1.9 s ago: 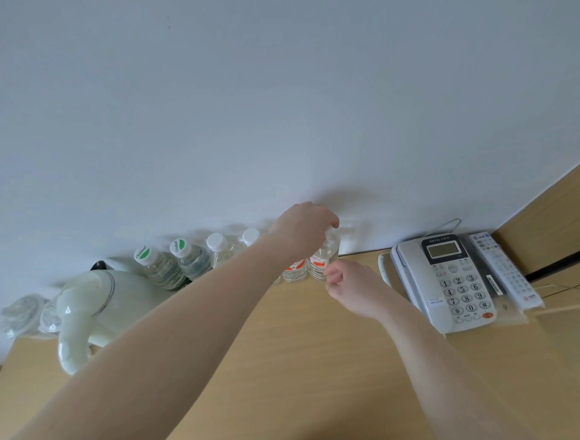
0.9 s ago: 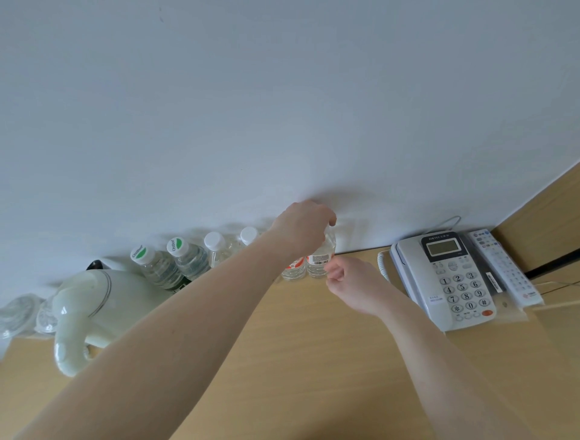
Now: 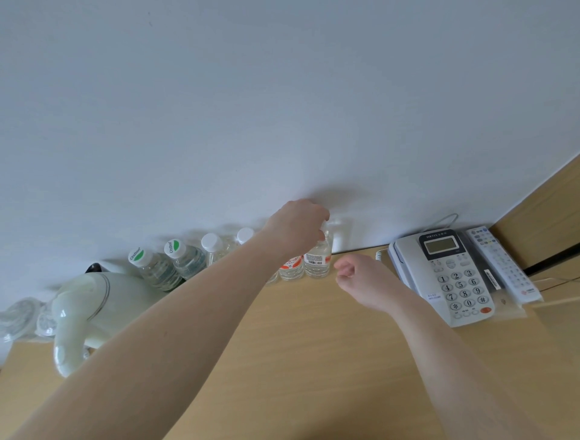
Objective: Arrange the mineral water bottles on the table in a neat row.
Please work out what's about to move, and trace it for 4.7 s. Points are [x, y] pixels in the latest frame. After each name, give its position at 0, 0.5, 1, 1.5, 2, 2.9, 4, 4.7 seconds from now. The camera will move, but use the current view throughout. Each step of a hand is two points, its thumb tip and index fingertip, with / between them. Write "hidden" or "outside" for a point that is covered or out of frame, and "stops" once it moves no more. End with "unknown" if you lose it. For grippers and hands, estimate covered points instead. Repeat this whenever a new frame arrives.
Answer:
red-label water bottle: [318, 252] [321, 251] [319, 249] [313, 252] [312, 252] [282, 252] stops
red-label water bottle: [291, 268] [291, 268] [291, 268] [283, 259] [282, 258] [267, 261] [256, 262] [196, 260]
red-label water bottle: [246, 238] [246, 238] [246, 238] [246, 238] [246, 238] [252, 264] [252, 264] [247, 264]
red-label water bottle: [216, 249] [216, 249] [216, 249] [216, 249] [216, 249] [216, 249] [216, 249] [223, 269]
left hand: [320, 229]/[324, 215] [307, 223]/[329, 220] [298, 232]/[309, 211] [284, 236]/[291, 218] [283, 236]/[285, 223] [250, 242]/[257, 221] [249, 242]/[253, 220] [220, 247]/[226, 231]
right hand: [341, 273]/[333, 264] [346, 269]/[339, 260] [324, 232]/[326, 208] [316, 230]/[308, 216] [312, 234]/[309, 218] [270, 237]/[268, 212] [275, 236]/[278, 220] [251, 243]/[243, 231]

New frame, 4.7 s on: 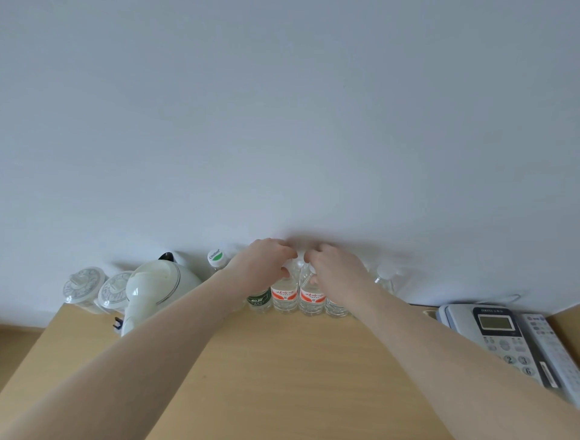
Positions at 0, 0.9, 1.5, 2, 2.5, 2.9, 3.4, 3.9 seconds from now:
red-label water bottle: [312, 290] [311, 292] [305, 304] stops
green-label water bottle: [259, 298] [259, 298] [253, 287] [252, 286] [250, 283] [245, 288] [242, 288] [280, 295]
green-label water bottle: [220, 264] [220, 264] [220, 264] [220, 264] [220, 289] [219, 285] [221, 285] [222, 267]
left hand: [287, 267]/[294, 254] [286, 267]/[289, 256] [263, 248]/[265, 242] [252, 262]/[262, 251] [241, 261]/[248, 244] [223, 259]/[231, 248] [222, 259]/[230, 248] [292, 266]/[300, 247]
right hand: [317, 271]/[310, 258] [314, 274]/[309, 257] [283, 265]/[288, 244] [277, 266]/[280, 259] [261, 269]/[270, 248] [248, 271]/[242, 252] [246, 271]/[244, 253] [313, 258]/[312, 240]

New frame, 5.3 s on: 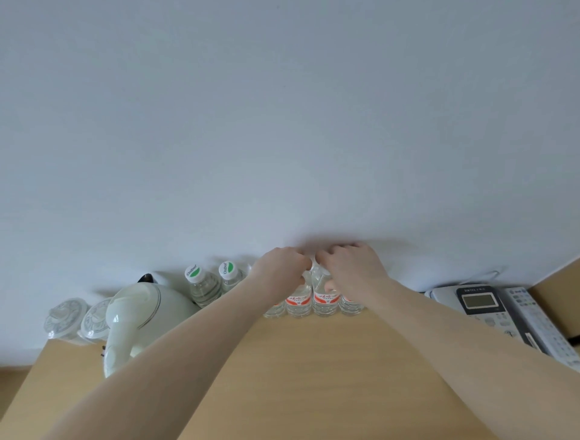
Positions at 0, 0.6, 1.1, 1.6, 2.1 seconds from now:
red-label water bottle: [352, 304] [360, 292] [359, 291] [362, 293] [370, 297]
red-label water bottle: [274, 309] [274, 309] [271, 297] [272, 294] [270, 292]
left hand: [299, 271]/[306, 263] [298, 278]/[304, 253] [283, 285]/[284, 258] [277, 284]/[279, 258] [231, 284]/[227, 257]
right hand: [329, 282]/[326, 262] [364, 276]/[357, 253] [360, 283]/[358, 263] [361, 286]/[355, 258] [374, 288]/[367, 270]

